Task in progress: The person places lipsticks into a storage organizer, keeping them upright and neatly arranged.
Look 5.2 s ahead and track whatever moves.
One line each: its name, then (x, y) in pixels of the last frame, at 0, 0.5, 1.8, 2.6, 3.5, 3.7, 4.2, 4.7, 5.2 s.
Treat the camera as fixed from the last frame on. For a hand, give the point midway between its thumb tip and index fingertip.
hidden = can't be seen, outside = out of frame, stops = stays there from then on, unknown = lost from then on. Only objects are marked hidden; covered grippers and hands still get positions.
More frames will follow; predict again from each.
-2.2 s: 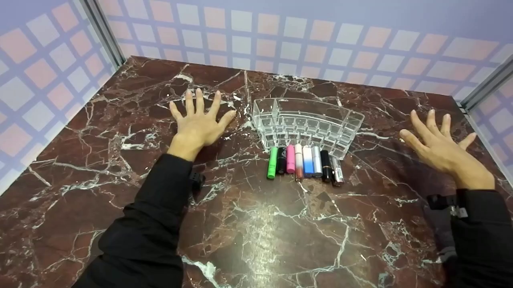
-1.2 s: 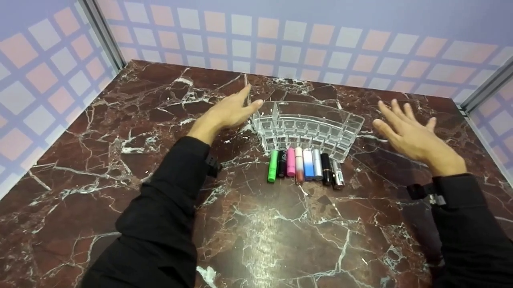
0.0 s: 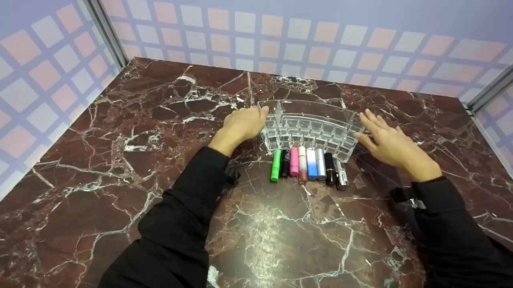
metallic lipstick with clear cap: (341, 174) (341, 174) (341, 174) (341, 174) (347, 179) (346, 179) (346, 180) (349, 175) (349, 146)
right hand: (353, 121) (353, 121) (346, 135) (339, 163) (342, 169) (342, 170) (344, 171) (346, 168) (347, 148)

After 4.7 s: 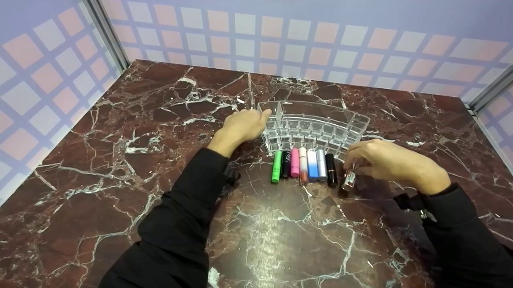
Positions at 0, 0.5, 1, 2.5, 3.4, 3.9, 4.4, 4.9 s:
metallic lipstick with clear cap: (350, 176) (350, 147) (343, 121) (330, 127) (326, 121) (325, 123) (327, 125) (329, 129)
left hand: (263, 113) (262, 116) (274, 100) (314, 126) (307, 124) (306, 128) (307, 133) (311, 143)
right hand: (347, 169) (348, 149) (346, 124) (335, 129) (335, 122) stops

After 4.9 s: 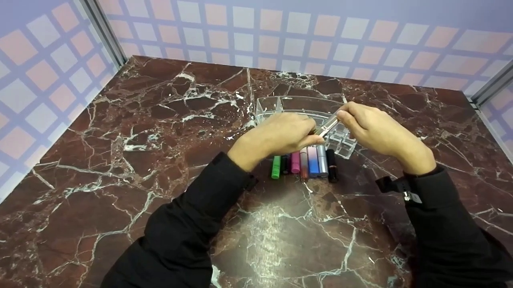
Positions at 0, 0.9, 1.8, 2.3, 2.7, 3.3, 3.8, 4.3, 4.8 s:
metallic lipstick with clear cap: (329, 125) (332, 130) (336, 129) (340, 126) (350, 121) (356, 120) (358, 124) (356, 127) (355, 130)
left hand: (312, 139) (322, 146) (325, 146) (313, 125) (283, 110) (261, 102) (260, 110) (258, 115) (259, 115)
right hand: (335, 115) (336, 116) (340, 113) (345, 109) (351, 102) (358, 105) (358, 108) (356, 114) (355, 118)

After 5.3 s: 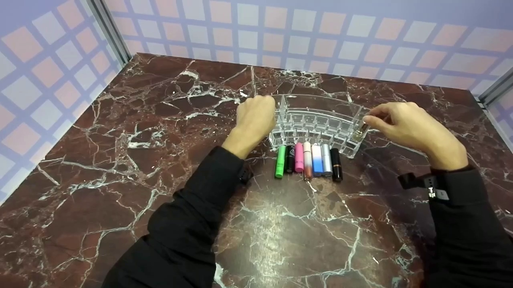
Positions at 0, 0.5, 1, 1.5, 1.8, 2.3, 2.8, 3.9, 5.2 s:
left hand: (262, 112) (262, 112) (263, 111) (263, 110) (263, 110) (263, 109) (263, 109) (277, 133) (266, 147)
right hand: (361, 117) (361, 114) (366, 112) (362, 141) (355, 146) (355, 147) (354, 150) stops

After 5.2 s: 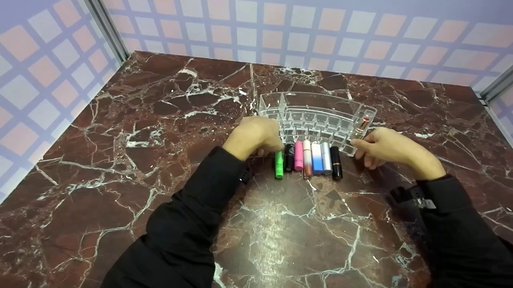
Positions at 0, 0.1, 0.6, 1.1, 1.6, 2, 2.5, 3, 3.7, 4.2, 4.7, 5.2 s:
green lipstick tube: (279, 163) (276, 165) (271, 163) (269, 162) (268, 162) (273, 159) (282, 152) (293, 138) (308, 129) (310, 131) (310, 133) (310, 135)
left hand: (265, 146) (265, 146) (267, 140) (266, 148) (263, 146) (272, 146) (275, 134) (284, 121) (297, 115) (301, 116) stops
right hand: (351, 148) (351, 148) (351, 148) (351, 148) (351, 148) (351, 149) (353, 147) (351, 140) (330, 141) (321, 147) (317, 153) (315, 154)

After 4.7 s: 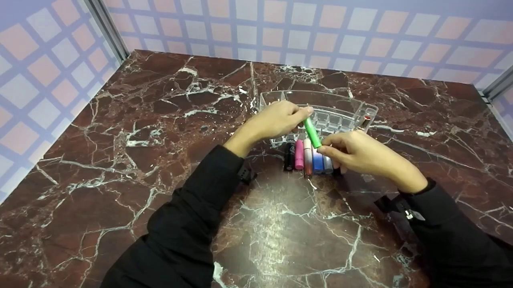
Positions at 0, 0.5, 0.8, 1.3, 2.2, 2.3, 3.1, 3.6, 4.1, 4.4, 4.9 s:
green lipstick tube: (311, 132) (311, 134) (311, 135) (310, 136) (311, 138) (310, 138) (308, 126) (291, 104) hidden hidden hidden
left hand: (302, 118) (302, 118) (304, 118) (304, 119) (306, 121) (306, 122) (304, 107) (289, 86) (279, 85) (276, 89) (276, 92)
right hand: (318, 152) (316, 153) (314, 154) (312, 155) (312, 158) (312, 158) (319, 148) (344, 144) (349, 144) stops

